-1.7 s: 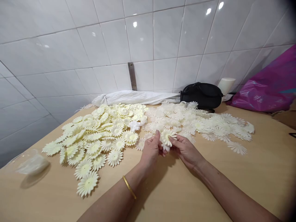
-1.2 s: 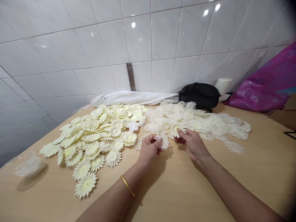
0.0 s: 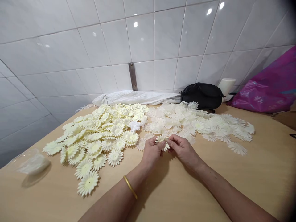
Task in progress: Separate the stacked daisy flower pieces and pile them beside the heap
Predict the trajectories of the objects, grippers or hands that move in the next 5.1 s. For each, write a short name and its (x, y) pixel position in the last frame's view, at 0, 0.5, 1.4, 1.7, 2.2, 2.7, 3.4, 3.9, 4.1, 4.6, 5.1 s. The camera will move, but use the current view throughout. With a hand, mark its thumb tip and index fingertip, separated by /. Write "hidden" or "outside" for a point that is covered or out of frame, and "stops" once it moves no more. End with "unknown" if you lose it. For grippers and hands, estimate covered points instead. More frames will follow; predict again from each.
cream daisy flower stack: (164, 142) (164, 143) (171, 134) (164, 141) (161, 142) (166, 145) (164, 141) (167, 140) (172, 137) (179, 131) (176, 140)
left hand: (169, 140)/(167, 145) (167, 136)/(165, 144) (163, 138)/(158, 136) (168, 139)/(165, 142) (164, 132)/(160, 144) (166, 135)/(165, 147) (167, 136)/(165, 142) (166, 135)/(167, 141) (165, 134)/(167, 140) (165, 134)/(161, 143) (162, 132)/(163, 145)
right hand: (167, 140)/(169, 147) (167, 138)/(169, 147) (175, 132)/(177, 140) (168, 137)/(171, 145) (167, 137)/(168, 146) (168, 139)/(172, 143) (187, 127)/(191, 129) (170, 141)/(170, 144) (171, 137)/(173, 142) (180, 130)/(183, 133) (174, 136)/(172, 139)

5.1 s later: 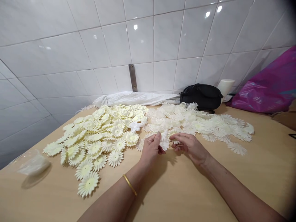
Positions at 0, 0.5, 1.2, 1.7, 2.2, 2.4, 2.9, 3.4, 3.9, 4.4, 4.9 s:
cream daisy flower stack: (176, 140) (173, 136) (167, 142) (172, 142) (174, 137) (175, 135) (181, 133) (171, 138) (165, 142) (163, 140) (166, 143)
left hand: (163, 133)/(163, 146) (167, 142)/(161, 142) (169, 139)/(164, 142) (170, 140)/(166, 144) (165, 138)/(160, 141) (166, 139)/(162, 139) (165, 138)/(163, 137) (168, 137)/(168, 140) (171, 141)/(167, 139) (168, 139)/(165, 140) (169, 137)/(166, 150)
right hand: (174, 136)/(172, 140) (173, 135)/(172, 136) (170, 139)/(172, 143) (171, 137)/(175, 145) (175, 133)/(180, 142) (175, 133)/(179, 142) (182, 134)/(178, 127) (171, 138)/(171, 134) (171, 138)/(172, 142) (175, 133)/(175, 139) (172, 136)/(169, 141)

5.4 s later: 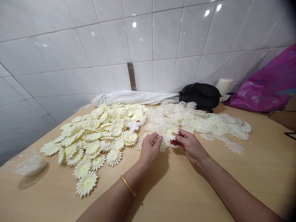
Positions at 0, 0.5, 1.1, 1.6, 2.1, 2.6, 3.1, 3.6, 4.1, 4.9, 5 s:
cream daisy flower stack: (170, 133) (161, 141) (166, 141) (170, 136) (163, 138) (165, 147) (166, 142) (160, 141) (141, 130) (154, 136) (156, 138)
left hand: (163, 136)/(162, 139) (163, 134)/(160, 141) (164, 134)/(165, 148) (165, 136)/(164, 136) (166, 137)/(162, 143) (169, 136)/(165, 149) (168, 138)/(167, 142) (165, 139)/(160, 136) (144, 123)/(142, 127) (158, 131)/(156, 134) (160, 133)/(159, 136)
right hand: (173, 133)/(174, 136) (168, 138)/(168, 144) (168, 138)/(170, 143) (172, 133)/(175, 140) (168, 136)/(169, 145) (168, 138)/(167, 142) (171, 133)/(174, 139) (176, 131)/(182, 134) (159, 151)/(153, 143) (161, 129)/(159, 124) (165, 130)/(162, 128)

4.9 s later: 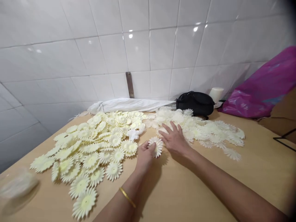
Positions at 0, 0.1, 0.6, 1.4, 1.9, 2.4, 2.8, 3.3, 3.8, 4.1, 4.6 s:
cream daisy flower stack: (155, 147) (158, 148) (167, 151) (162, 150) (165, 151) (182, 141) (167, 152) (170, 154) (179, 158) (181, 161) (180, 161)
left hand: (159, 142)/(157, 144) (162, 144)/(160, 146) (164, 144)/(166, 153) (166, 149)/(159, 153) (164, 147)/(159, 150) (163, 146)/(160, 143) (167, 149)/(167, 152) (173, 151)/(168, 155) (165, 147)/(164, 151) (169, 149)/(165, 158) (163, 143)/(160, 154)
right hand: (161, 138)/(159, 133) (166, 139)/(162, 138) (166, 151)/(166, 153) (173, 146)/(168, 140) (170, 145)/(176, 154) (178, 139)/(177, 137) (167, 148)/(169, 150) (169, 143)/(172, 155) (169, 144)/(169, 147) (168, 148)/(168, 152) (169, 147)/(173, 151)

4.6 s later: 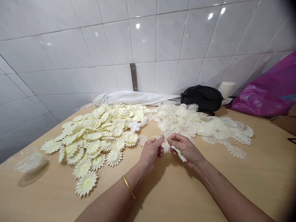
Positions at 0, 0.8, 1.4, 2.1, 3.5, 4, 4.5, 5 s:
cream daisy flower stack: (179, 153) (179, 151) (180, 148) (169, 142) (167, 143) (170, 144) (177, 134) hidden
left hand: (163, 135)/(160, 145) (167, 140)/(164, 145) (165, 141)/(162, 136) (169, 143)/(166, 148) (168, 142)/(166, 148) (170, 141)/(169, 145) (162, 137)/(160, 141) (161, 137)/(161, 141)
right hand: (169, 138)/(173, 143) (170, 136)/(172, 141) (174, 131)/(173, 137) (171, 135)/(169, 138) (169, 138)/(170, 144) (169, 138)/(173, 147) (178, 130)/(186, 143) (160, 150)/(157, 137)

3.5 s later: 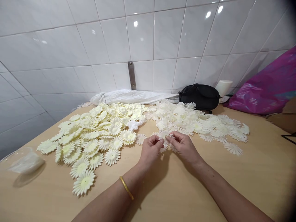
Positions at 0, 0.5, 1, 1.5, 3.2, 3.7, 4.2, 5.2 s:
cream daisy flower stack: (165, 141) (168, 142) (174, 132) hidden hidden hidden hidden hidden
pale yellow daisy flower stack: (84, 183) (84, 183) (84, 183) (84, 183) (84, 183) (84, 183) (83, 182) (168, 134)
left hand: (166, 140)/(164, 146) (168, 139)/(167, 143) (160, 136)/(158, 139) (159, 136)/(159, 139) unknown
right hand: (167, 137)/(168, 142) (167, 136)/(171, 145) (175, 128)/(184, 141) (159, 148)/(155, 136) (168, 137)/(168, 138) (168, 136)/(168, 139) (169, 136)/(168, 138) (171, 131)/(172, 132)

